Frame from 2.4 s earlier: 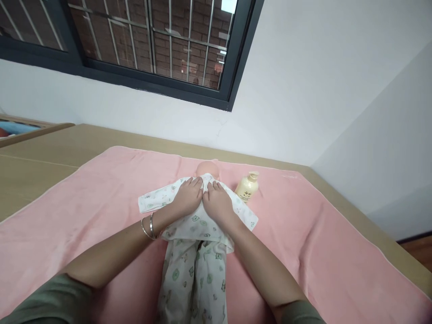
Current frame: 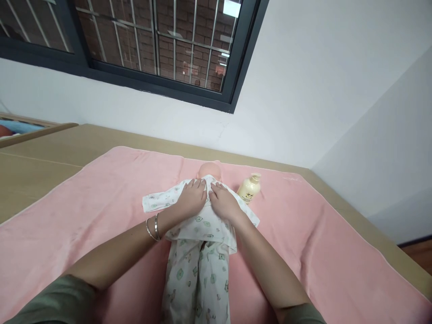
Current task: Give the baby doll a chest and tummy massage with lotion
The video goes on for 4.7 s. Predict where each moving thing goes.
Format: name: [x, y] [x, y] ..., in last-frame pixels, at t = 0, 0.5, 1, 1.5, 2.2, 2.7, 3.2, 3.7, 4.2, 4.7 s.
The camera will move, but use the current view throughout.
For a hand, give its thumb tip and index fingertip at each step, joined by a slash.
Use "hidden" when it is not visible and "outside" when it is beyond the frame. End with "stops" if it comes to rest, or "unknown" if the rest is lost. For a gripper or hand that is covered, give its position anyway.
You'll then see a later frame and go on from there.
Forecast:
baby doll in white patterned pajamas: [201, 230] [200, 230] [200, 229] [201, 230] [201, 230] [200, 228] [199, 228] [199, 232] [202, 237] [203, 239]
left hand: [204, 190]/[205, 182] [203, 185]/[205, 185] [202, 188]/[205, 181] [204, 194]/[206, 183] [202, 186]/[203, 182] [200, 184]/[203, 182] [200, 183]/[204, 183] [207, 217]/[193, 221] [197, 229]/[191, 236] [188, 244]/[181, 243]
right hand: [211, 190]/[209, 184] [207, 196]/[211, 185] [209, 193]/[213, 183] [210, 191]/[215, 182] [209, 192]/[212, 182] [212, 187]/[216, 172] [205, 192]/[205, 182] [216, 196]/[215, 198] [214, 234]/[211, 235] [217, 242]/[223, 251]

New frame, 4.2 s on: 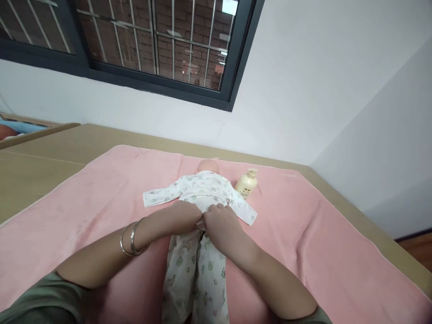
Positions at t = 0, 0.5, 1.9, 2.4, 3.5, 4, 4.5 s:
left hand: [196, 222]/[190, 228] [187, 234]/[180, 232] [238, 159]/[245, 168] [214, 164]/[225, 170] [221, 204]/[251, 206] unknown
right hand: [213, 226]/[209, 227] [214, 232]/[220, 239] [248, 178]/[247, 171] [248, 168]/[248, 172] [187, 205]/[199, 165] [155, 305]/[176, 215] [183, 241]/[188, 202]

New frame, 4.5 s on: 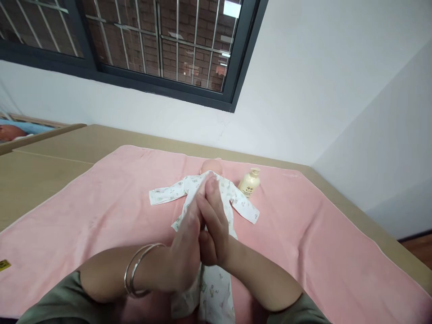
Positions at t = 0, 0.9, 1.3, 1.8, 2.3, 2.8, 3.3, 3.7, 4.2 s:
baby doll in white patterned pajamas: [200, 202] [206, 228] stops
left hand: [194, 214]/[212, 185] [208, 191]/[211, 181] [202, 181]/[204, 175] [200, 180]/[205, 176] [201, 181]/[205, 176] [201, 182]/[204, 177] [209, 182]/[205, 172] [209, 183]/[206, 178] [208, 184]/[206, 177]
right hand: [194, 233]/[199, 197] [217, 184]/[213, 176] [210, 184]/[209, 176] [210, 184]/[210, 176] [206, 189]/[203, 179] [207, 187]/[204, 179] [211, 187]/[216, 182] [213, 181]/[220, 176] [217, 179]/[219, 177]

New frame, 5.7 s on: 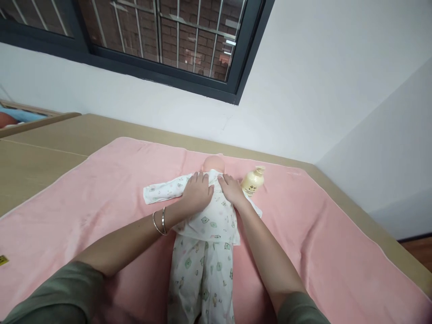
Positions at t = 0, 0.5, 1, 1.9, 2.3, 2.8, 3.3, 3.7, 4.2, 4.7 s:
left hand: [211, 184]/[207, 175] [208, 180]/[205, 175] [207, 179]/[206, 177] [205, 174]/[204, 172] [210, 183]/[208, 172] [209, 182]/[206, 173] [210, 182]/[207, 174] [204, 172]/[205, 175] [207, 177]/[206, 178] [209, 184]/[210, 176]
right hand: [219, 174]/[220, 174] [213, 178]/[218, 174] [213, 181]/[219, 176] [209, 175]/[217, 170] [214, 174]/[217, 174] [216, 175]/[219, 172] [216, 176]/[217, 174] [208, 187]/[211, 176] [212, 182]/[218, 175] [215, 176]/[220, 172]

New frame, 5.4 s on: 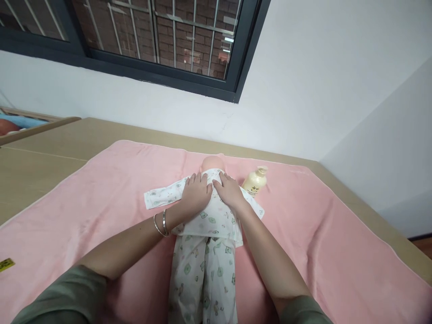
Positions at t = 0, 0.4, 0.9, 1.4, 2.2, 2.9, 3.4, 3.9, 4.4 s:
left hand: [208, 183]/[206, 175] [208, 182]/[206, 175] [212, 190]/[211, 178] [211, 187]/[210, 176] [208, 180]/[209, 176] [206, 178]/[206, 177] [207, 184]/[208, 178] [204, 178]/[207, 174] [199, 176]/[202, 169]
right hand: [214, 179]/[218, 172] [215, 182]/[220, 177] [218, 179]/[221, 175] [216, 180]/[218, 173] [213, 184]/[217, 174] [210, 186]/[214, 176] [219, 181]/[219, 177] [220, 180]/[219, 175] [208, 182]/[209, 171]

